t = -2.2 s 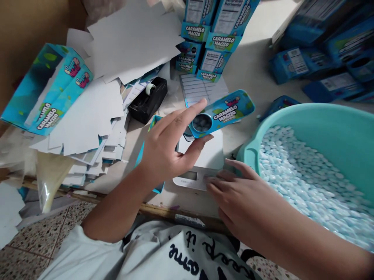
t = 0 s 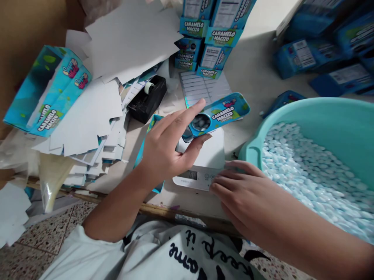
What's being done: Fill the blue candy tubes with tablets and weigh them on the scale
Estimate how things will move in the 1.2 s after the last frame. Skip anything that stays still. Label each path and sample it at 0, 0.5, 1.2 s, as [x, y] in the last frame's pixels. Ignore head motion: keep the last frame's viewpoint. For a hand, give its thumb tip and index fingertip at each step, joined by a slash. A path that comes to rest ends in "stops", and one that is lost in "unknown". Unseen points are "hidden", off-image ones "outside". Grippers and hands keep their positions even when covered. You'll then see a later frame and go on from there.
blue candy container with round opening: [217, 115] [217, 121] [214, 129]
left hand: [206, 135]/[208, 105] [208, 137]/[211, 110] [204, 130]/[210, 115]

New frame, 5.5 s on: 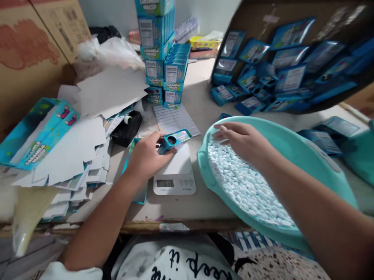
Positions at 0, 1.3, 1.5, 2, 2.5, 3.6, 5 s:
blue candy container with round opening: [175, 141] [188, 132] [169, 141] [171, 142] [171, 142] [230, 124] [169, 141]
left hand: [172, 147]/[170, 136] [184, 138]/[175, 120] [171, 144]/[159, 133] [160, 145]/[154, 127] [159, 145]/[157, 130] [229, 134]/[243, 132] [161, 148]/[152, 129]
right hand: [217, 125]/[212, 128] [248, 108]/[237, 110] [229, 116]/[225, 117] [209, 143]/[200, 141] [209, 144]/[197, 141] [244, 116]/[234, 116] [196, 144]/[191, 149]

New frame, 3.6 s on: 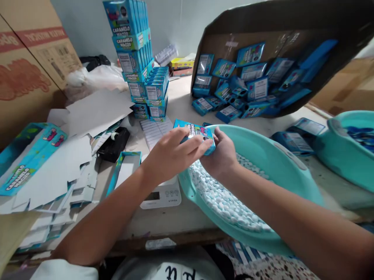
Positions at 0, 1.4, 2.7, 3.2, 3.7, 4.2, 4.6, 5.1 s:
blue candy container with round opening: [196, 135] [149, 154] [149, 154] [149, 154] [196, 132] [177, 145] [148, 156] [149, 155]
left hand: [195, 144]/[207, 142] [142, 161]/[135, 144] [135, 157]/[130, 142] [145, 163]/[143, 153] [200, 141]/[203, 146] [174, 152]/[174, 138] [149, 164]/[138, 147] [138, 160]/[128, 138]
right hand: [212, 127]/[201, 128] [173, 154]/[171, 159] [172, 156]/[170, 164] [171, 156]/[167, 157] [209, 117]/[202, 129] [214, 119]/[211, 114] [179, 153]/[174, 151] [174, 155]/[175, 158]

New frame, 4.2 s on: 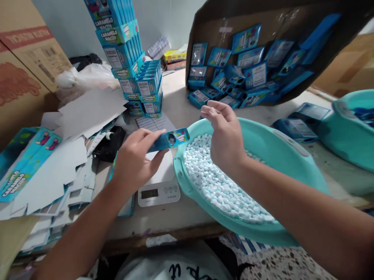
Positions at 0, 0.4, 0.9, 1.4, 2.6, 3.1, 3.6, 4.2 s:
blue candy container with round opening: [168, 140] [143, 154] stops
left hand: [167, 147]/[166, 133] [145, 162]/[133, 145] [132, 158]/[120, 136] [132, 157]/[124, 139] [130, 156]/[125, 142] stops
right hand: [207, 110]/[204, 105] [173, 148]/[169, 147] [170, 151]/[171, 154] [168, 154]/[170, 153] [173, 170]/[169, 156] [173, 164]/[169, 157] [172, 167]/[168, 156] [172, 171]/[170, 156]

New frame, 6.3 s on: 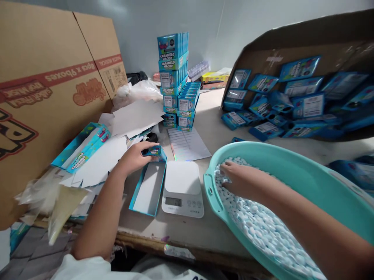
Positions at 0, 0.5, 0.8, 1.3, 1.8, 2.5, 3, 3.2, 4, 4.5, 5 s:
blue candy container with round opening: [152, 152] [153, 155] [153, 155] [153, 154] [155, 158] [158, 157] [158, 158] [157, 157] [157, 163] stops
open blue cardboard display tray: [148, 187] [148, 187] [148, 187] [148, 187] [148, 187] [148, 187] [148, 187] [148, 187] [148, 192] [147, 194] [147, 195]
left hand: [155, 156]/[160, 146] [158, 158]/[160, 146] [159, 159]/[160, 147] [159, 157]/[161, 146] [157, 159]/[163, 151] [158, 160]/[162, 151] [155, 162]/[151, 140] [153, 163]/[154, 141] [151, 169]/[152, 148] [151, 173]/[156, 164] [149, 172]/[155, 165]

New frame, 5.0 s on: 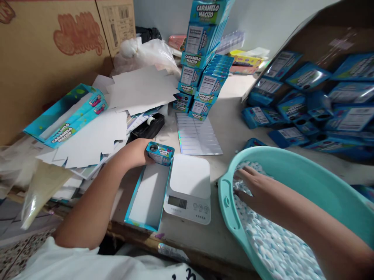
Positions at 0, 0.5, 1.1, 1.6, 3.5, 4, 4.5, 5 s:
second blue candy container: [364, 194] [364, 194] [364, 194] [364, 194] [364, 194] [361, 202] outside [191, 170]
open blue cardboard display tray: [149, 194] [156, 188] stops
left hand: [151, 161]/[159, 154] [161, 158]/[167, 139] [161, 161]/[167, 146] [161, 160]/[167, 147] [156, 154]/[159, 145] [154, 152]/[160, 143] [155, 152]/[162, 144] [153, 154]/[163, 143]
right hand: [236, 184]/[233, 183] [235, 184]/[232, 181] [235, 185]/[232, 181] [235, 183]/[231, 180] [338, 161]/[317, 160] [371, 208]/outside unknown

